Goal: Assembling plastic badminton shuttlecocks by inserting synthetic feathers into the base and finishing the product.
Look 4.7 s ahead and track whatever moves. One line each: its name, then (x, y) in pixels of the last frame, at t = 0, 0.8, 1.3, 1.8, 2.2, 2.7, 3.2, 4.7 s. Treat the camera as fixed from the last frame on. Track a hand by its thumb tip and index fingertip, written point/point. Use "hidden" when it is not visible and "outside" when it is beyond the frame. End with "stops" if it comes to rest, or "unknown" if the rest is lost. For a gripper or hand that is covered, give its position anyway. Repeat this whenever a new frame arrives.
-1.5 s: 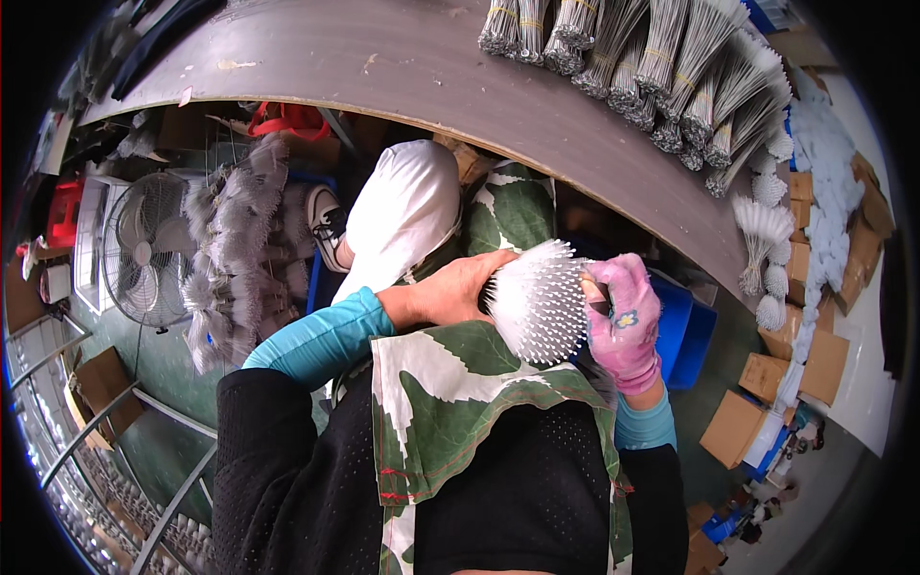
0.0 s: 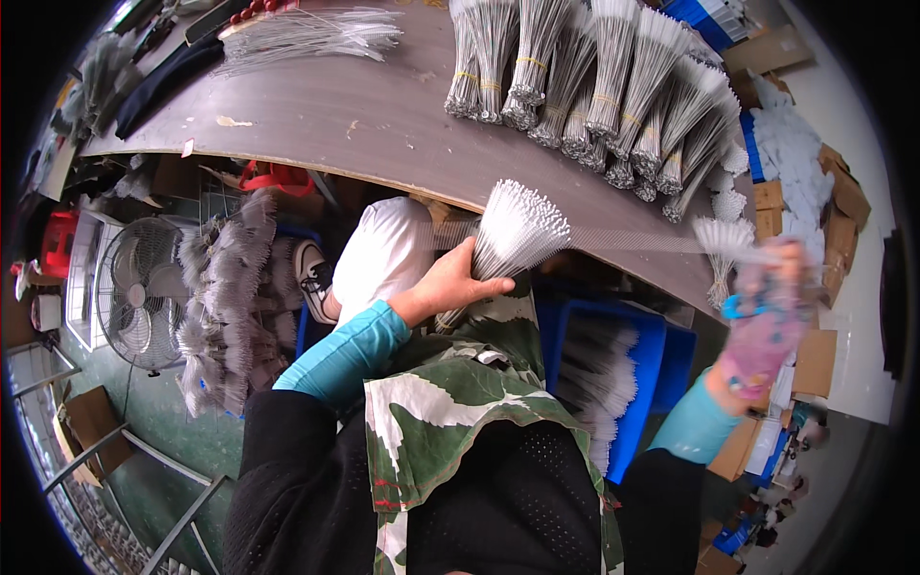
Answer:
small blue-handled scissors: (755, 292) (555, 343) (552, 340) (573, 309) (617, 242) (538, 175) (540, 185) (557, 191)
single thin wire brush: (647, 244) (520, 296) (521, 310) (489, 285) (363, 56) (348, 108) (339, 106) (508, 194)
left hand: (509, 288)/(483, 245) (520, 287)/(535, 298) (521, 301)/(538, 307) (483, 273)/(495, 285) (380, 60)/(392, 46) (488, 213)/(490, 207) (358, 114)/(363, 107) (498, 195)/(514, 201)
right hand: (790, 263)/(780, 243) (553, 306)/(532, 327) (540, 314)/(524, 345) (587, 273)/(562, 277) (596, 232)/(590, 224) (520, 183)/(519, 178) (519, 187)/(523, 183) (530, 179)/(525, 173)

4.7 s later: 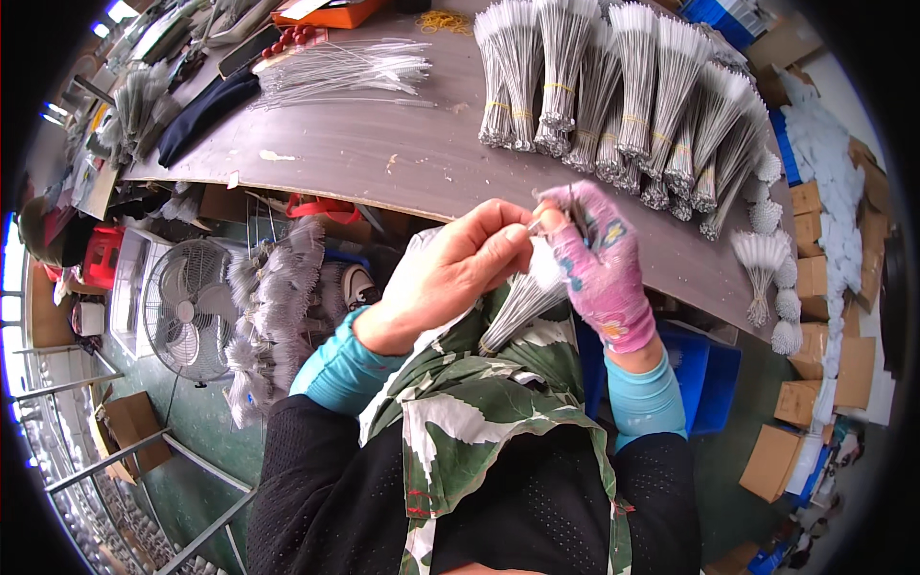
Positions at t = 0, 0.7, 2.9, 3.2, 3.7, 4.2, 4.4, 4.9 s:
small blue-handled scissors: (578, 220) (571, 320) (599, 331) (590, 330) (597, 335) (625, 328) (617, 320) (593, 320)
single thin wire brush: (529, 227) (543, 279) (535, 330) (542, 337) (544, 335) (536, 312) (516, 272) (469, 226)
left hand: (521, 229)/(538, 231) (535, 281)/(557, 271) (527, 332)/(534, 324) (534, 339)/(538, 330) (533, 335)/(545, 333) (530, 306)/(550, 318) (506, 269)/(532, 277) (455, 234)/(467, 227)
right hand: (551, 210)/(547, 204) (559, 288)/(541, 316) (609, 310)/(586, 325) (560, 328)/(558, 320) (585, 323)/(573, 322) (620, 312)/(607, 300) (609, 312)/(595, 302) (584, 316)/(573, 302)

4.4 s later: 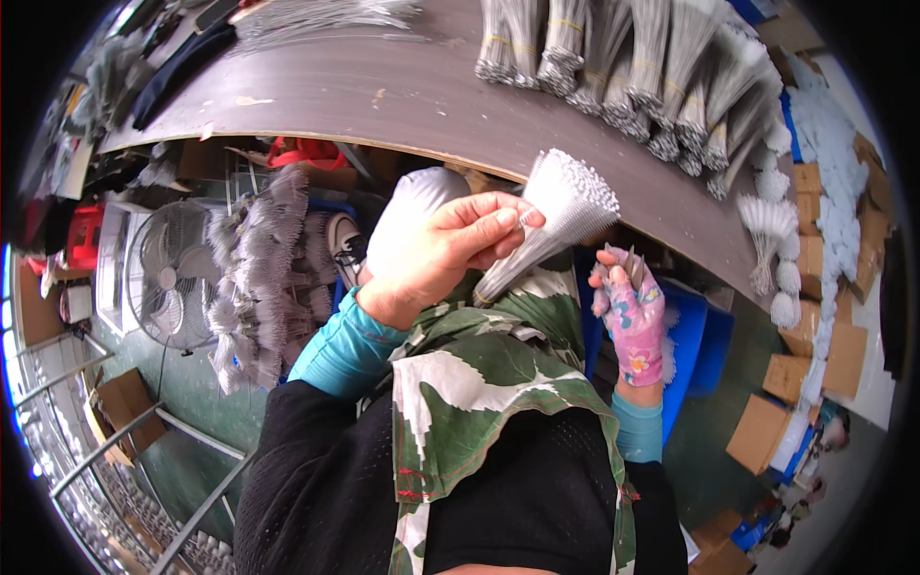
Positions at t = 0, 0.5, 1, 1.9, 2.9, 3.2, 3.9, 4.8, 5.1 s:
bundle of white-tipped wire brushes: (555, 216) (555, 216) (555, 216) (555, 216) (542, 205) (518, 205) (496, 207) (467, 181) (467, 181)
small blue-handled scissors: (627, 276) (601, 274) (551, 272) (604, 268) (595, 245) (633, 226) (591, 192) outside (492, 51)
single thin wire brush: (520, 217) (469, 165) (444, 184) hidden (381, 36) stops
left hand: (512, 212)/(540, 222) (455, 171)/(468, 164) (442, 194)/(436, 179) (333, 48)/(337, 32) (550, 256)/(518, 205) (526, 256)/(523, 227) (506, 274)/(504, 205) (497, 237)/(490, 202) (499, 240)/(491, 199)
right hand: (618, 266)/(603, 255) (592, 269)/(579, 253) (558, 257)/(527, 243) (604, 247)/(596, 228) (594, 228)/(590, 212) (613, 210)/(609, 202) (560, 191)/(552, 188) outside (473, 4)/(463, 12)

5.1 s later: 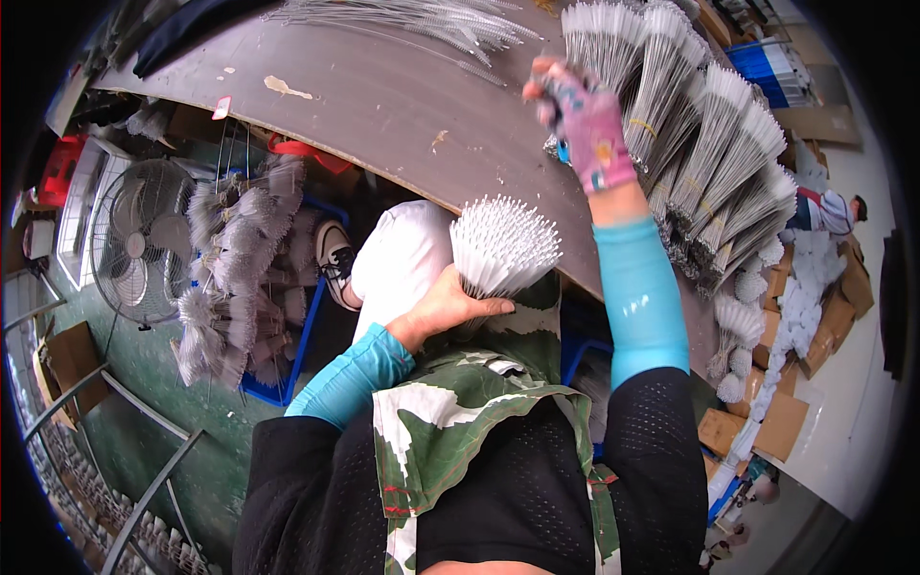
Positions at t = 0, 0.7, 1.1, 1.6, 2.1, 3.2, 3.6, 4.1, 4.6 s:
bundle of white-tipped wire brushes: (500, 252) (520, 264) (515, 253) (516, 250) (530, 262) stops
small blue-handled scissors: (561, 122) (632, 246) (578, 273) (571, 290) (748, 164) (580, 299) (572, 295) (570, 302) (576, 305)
left hand: (511, 308)/(508, 262) (522, 292)/(523, 247) (517, 287)/(518, 243) (521, 292)/(527, 238) (525, 292)/(522, 243) (513, 287)/(511, 245) stops
right hand: (562, 66)/(548, 69) (596, 237)/(602, 226) (568, 269)/(570, 256) (555, 283)/(564, 270) (778, 125)/(766, 116) (574, 300)/(579, 308) (565, 301)/(579, 294) (566, 301)/(580, 315) (578, 304)/(578, 318)

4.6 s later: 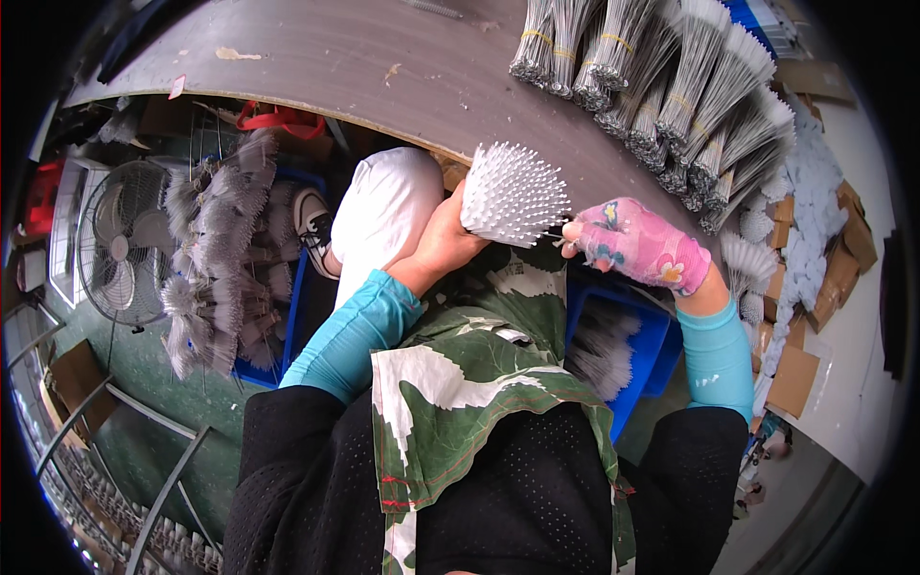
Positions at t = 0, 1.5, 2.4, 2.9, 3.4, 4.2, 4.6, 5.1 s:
small blue-handled scissors: (569, 239) (516, 263) (553, 288) (543, 272) (539, 269) (566, 239) (568, 230) (560, 226)
left hand: (502, 227)/(492, 184) (505, 223)/(503, 190) (485, 211)/(486, 194) stops
right hand: (571, 235)/(574, 254) (480, 246)/(539, 204) (555, 268)/(545, 292) (543, 266)/(543, 274) (537, 264)/(534, 274) (564, 220)/(560, 252) (566, 217)/(566, 252) (552, 215)/(557, 250)

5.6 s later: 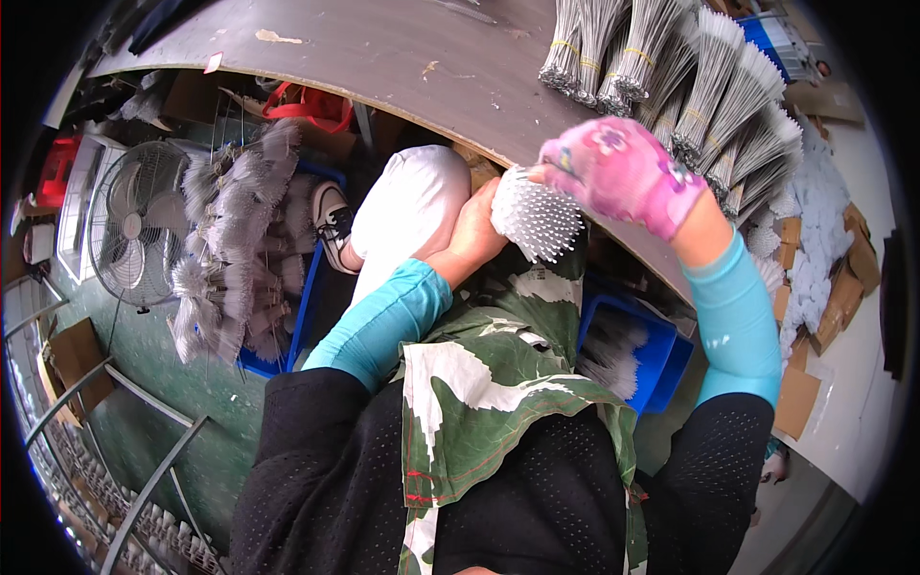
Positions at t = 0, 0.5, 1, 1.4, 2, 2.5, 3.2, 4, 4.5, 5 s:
bundle of white-tipped wire brushes: (535, 216) (544, 217) (542, 210) (526, 212) (508, 214) (515, 216) stops
small blue-handled scissors: (583, 206) (581, 178) (577, 146) (610, 234) (591, 236) (589, 236) (592, 230) (591, 239) (596, 230) (597, 229)
left hand: (519, 209)/(513, 186) (523, 210)/(514, 193) (530, 212)/(522, 183) (522, 214)/(522, 195) (502, 219)/(506, 206) (503, 219)/(507, 204) (507, 219)/(513, 206) (506, 217)/(512, 199) stops
right hand: (542, 168)/(562, 163) (515, 174)/(543, 162) (566, 145)/(571, 155) (621, 222)/(604, 242) (595, 227)/(595, 252) (592, 232)/(600, 254) (594, 227)/(601, 251) (592, 231)/(595, 263) (599, 218)/(600, 250) (602, 221)/(603, 251)

